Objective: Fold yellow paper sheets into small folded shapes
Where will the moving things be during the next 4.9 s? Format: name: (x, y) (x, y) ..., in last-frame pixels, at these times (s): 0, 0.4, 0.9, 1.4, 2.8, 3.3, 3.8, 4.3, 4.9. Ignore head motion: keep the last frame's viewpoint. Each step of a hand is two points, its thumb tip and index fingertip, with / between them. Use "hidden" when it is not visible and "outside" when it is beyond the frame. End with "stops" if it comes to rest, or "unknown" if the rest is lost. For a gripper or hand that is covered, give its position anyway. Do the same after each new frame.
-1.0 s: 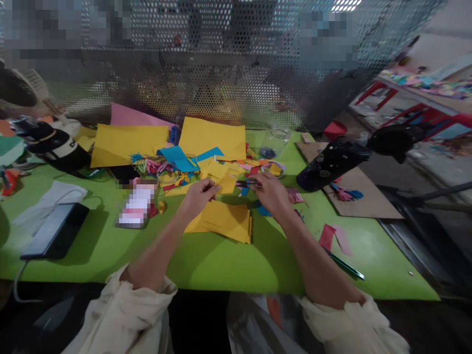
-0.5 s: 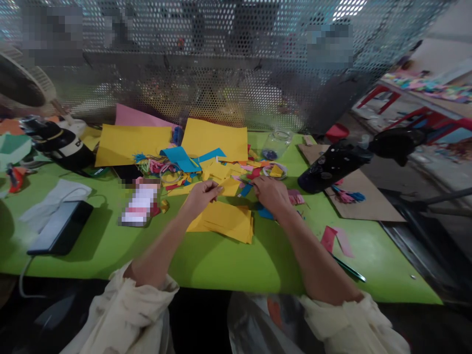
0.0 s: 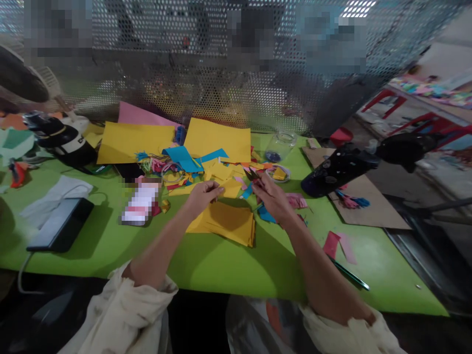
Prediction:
small yellow paper piece: (229, 187) (229, 186) (230, 187) (231, 189) (232, 194) (232, 193) (233, 194) (236, 196) (224, 213)
small scissors: (252, 175) (247, 183) (245, 187) (245, 189) (246, 190) (247, 189) (248, 184) (258, 176) (277, 207)
left hand: (227, 187)/(218, 194) (226, 187)/(218, 193) (226, 188)/(218, 194) (227, 190)/(218, 196) (229, 193)/(219, 198) (228, 192)/(219, 198) (228, 193)/(220, 198) (230, 195)/(222, 202) (224, 219)/(221, 222)
right hand: (252, 183)/(248, 180) (250, 183)/(242, 190) (245, 188)/(242, 192) (244, 190)/(244, 194) (242, 189)/(245, 195) (243, 189)/(244, 194) (247, 186)/(246, 188) (255, 181)/(256, 180) (213, 197)/(206, 193)

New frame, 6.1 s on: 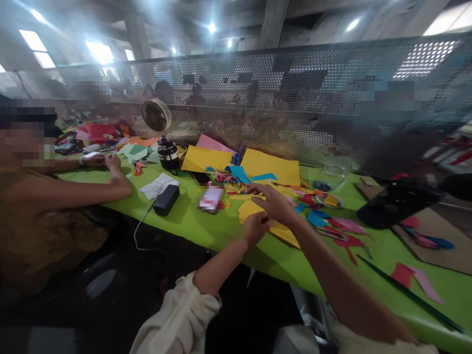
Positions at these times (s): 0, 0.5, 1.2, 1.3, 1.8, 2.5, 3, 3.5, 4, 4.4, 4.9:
small yellow paper piece: hidden (281, 218) (287, 219) (287, 221) (288, 223) (278, 229) (273, 230) (276, 229) stops
left hand: (273, 221)/(270, 226) (276, 216)/(271, 220) (278, 221)/(274, 225) (278, 222)/(274, 226) (278, 222)/(273, 227) (281, 220)/(268, 223) (280, 224)/(269, 222) (284, 230)/(275, 228) stops
right hand: (254, 197)/(246, 193) (284, 220)/(285, 218) (296, 221)/(296, 224) (295, 222)/(296, 226) (297, 224)/(295, 223) (287, 235)/(279, 229) (279, 236)/(276, 233) (279, 230)/(284, 231) stops

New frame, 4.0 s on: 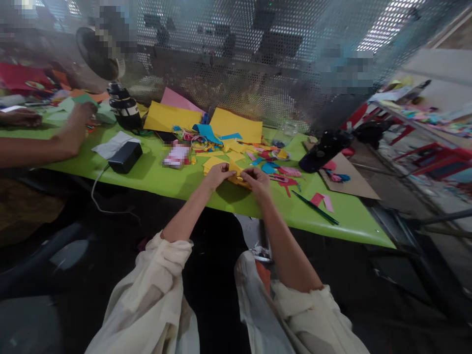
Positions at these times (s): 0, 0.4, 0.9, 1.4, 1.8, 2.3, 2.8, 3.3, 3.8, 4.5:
small yellow paper piece: (235, 171) (237, 171) (238, 170) (235, 171) (237, 172) (242, 171) (246, 173) (244, 173) (242, 173) (238, 174)

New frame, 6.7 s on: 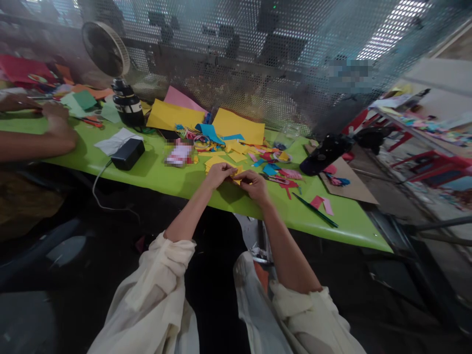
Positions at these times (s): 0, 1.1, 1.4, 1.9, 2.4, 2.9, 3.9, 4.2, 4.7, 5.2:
right hand: (239, 182)/(234, 179) (235, 178)/(238, 179) (238, 175)/(241, 177) (242, 174)/(245, 177) (243, 174)/(245, 177) (242, 171)/(248, 171) (245, 170)/(249, 173) (247, 169)/(250, 174) (246, 170)/(249, 174) (243, 173)/(246, 175)

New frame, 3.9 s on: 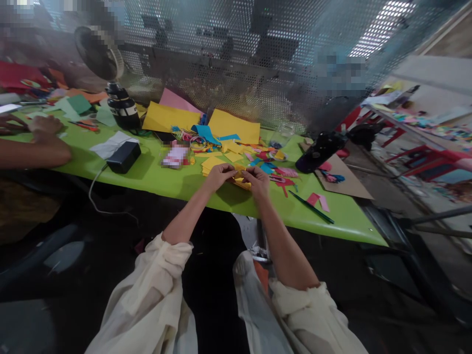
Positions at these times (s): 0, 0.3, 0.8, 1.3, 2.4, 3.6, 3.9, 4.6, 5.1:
right hand: (241, 169)/(245, 173) (242, 169)/(246, 173) (241, 169)/(244, 174) (239, 172)/(242, 174) (232, 176)/(236, 175) (236, 174)/(237, 178) (237, 172)/(237, 180) (236, 175)/(237, 175) (238, 172)/(245, 172)

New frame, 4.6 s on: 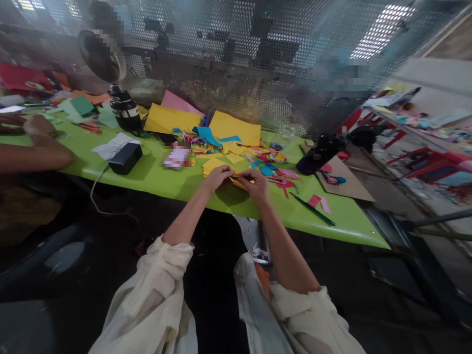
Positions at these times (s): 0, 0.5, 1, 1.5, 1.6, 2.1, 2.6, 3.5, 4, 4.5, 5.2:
small yellow paper piece: (235, 176) (240, 175) (240, 175) (238, 175) (238, 175) (241, 177) (239, 175) (212, 161) (216, 162) stops
left hand: (237, 171)/(231, 174) (239, 175)/(238, 178) (239, 174)/(237, 176) (240, 172)/(234, 178) (241, 172)/(235, 179) (241, 172)/(235, 180) (239, 170)/(233, 178) (211, 158)/(214, 161) (217, 160)/(219, 163) (219, 161)/(222, 164) (221, 161)/(224, 165)

